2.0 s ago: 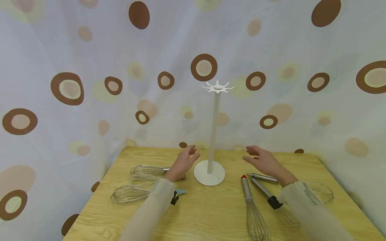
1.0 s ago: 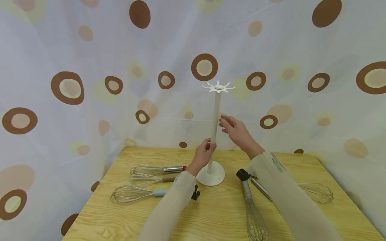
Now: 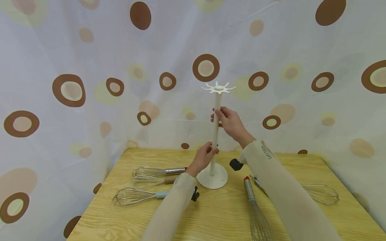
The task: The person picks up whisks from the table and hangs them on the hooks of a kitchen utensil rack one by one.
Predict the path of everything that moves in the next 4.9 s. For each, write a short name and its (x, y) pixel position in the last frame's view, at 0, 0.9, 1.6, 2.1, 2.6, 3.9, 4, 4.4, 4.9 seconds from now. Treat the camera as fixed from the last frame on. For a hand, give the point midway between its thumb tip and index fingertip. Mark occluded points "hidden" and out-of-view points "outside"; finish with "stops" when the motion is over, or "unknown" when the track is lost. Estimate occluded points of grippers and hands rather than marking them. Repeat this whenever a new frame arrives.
white utensil rack: (215, 139) (217, 147) (217, 152) (216, 155) (216, 158) stops
left hand: (222, 147) (223, 157) (223, 162) (222, 167) (223, 169) (213, 138) (212, 131) (210, 109) (212, 104)
right hand: (217, 111) (219, 121) (219, 126) (218, 128) (218, 131) (247, 158) (250, 163) (260, 176) (267, 184)

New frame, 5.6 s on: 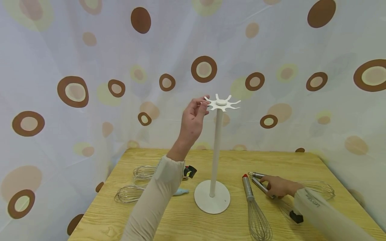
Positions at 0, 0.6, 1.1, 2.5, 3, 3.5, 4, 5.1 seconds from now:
small steel whisk: (274, 197) (272, 193) (264, 178) (246, 141) (242, 142) (238, 142) (232, 143) (224, 145)
right hand: (264, 185) (262, 182) (258, 165) (247, 133) (243, 131) (239, 132) (237, 134) (248, 163)

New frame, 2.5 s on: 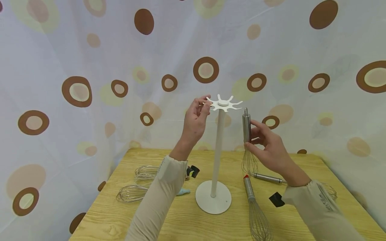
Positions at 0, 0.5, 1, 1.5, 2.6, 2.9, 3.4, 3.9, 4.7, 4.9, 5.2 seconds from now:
small steel whisk: (247, 141) (243, 141) (239, 142) (233, 143) (224, 144) stops
large red-tipped steel whisk: (253, 205) (253, 205) (253, 205) (253, 205) (253, 205) (253, 205) (253, 205) (253, 204) (253, 201) (252, 195) (251, 192)
right hand: (249, 133) (244, 131) (240, 133) (238, 134) (249, 163) (250, 172) (250, 180) (249, 181) (250, 177) (249, 172) (249, 166)

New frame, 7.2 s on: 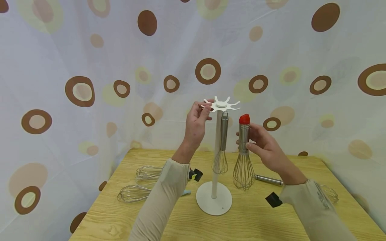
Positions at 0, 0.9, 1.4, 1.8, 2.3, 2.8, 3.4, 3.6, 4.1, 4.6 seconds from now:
large red-tipped steel whisk: (244, 152) (239, 146) (236, 147) (234, 146) (228, 146) stops
right hand: (246, 134) (242, 126) (239, 127) (239, 128) (244, 140) (256, 158) (261, 169) (262, 171) (263, 175) (264, 175)

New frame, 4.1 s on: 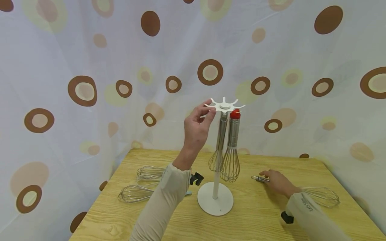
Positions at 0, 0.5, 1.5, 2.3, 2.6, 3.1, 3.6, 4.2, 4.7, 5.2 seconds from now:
long-necked steel balloon whisk: (293, 187) (293, 187) (293, 188) (285, 177) (277, 171) (272, 161) (264, 155) (255, 148) (253, 147) (248, 148)
right hand: (264, 176) (265, 177) (267, 178) (260, 164) (258, 156) (258, 143) (256, 133) (249, 122) (248, 122) (244, 125)

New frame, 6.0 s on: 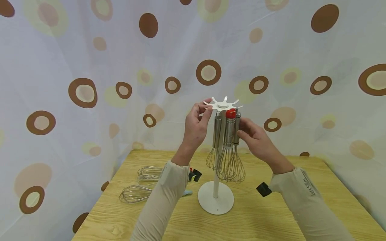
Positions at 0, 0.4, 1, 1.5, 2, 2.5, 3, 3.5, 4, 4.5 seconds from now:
blue-handled whisk: (151, 193) (151, 193) (151, 193) (151, 193) (151, 193) (151, 193) (156, 192) (160, 188) (171, 173) (182, 161)
left hand: (215, 109) (215, 109) (203, 125) (195, 161) (190, 182) (188, 188) (185, 191) (191, 180) (193, 160) (197, 140)
right hand: (238, 125) (239, 125) (246, 110) (243, 108) stops

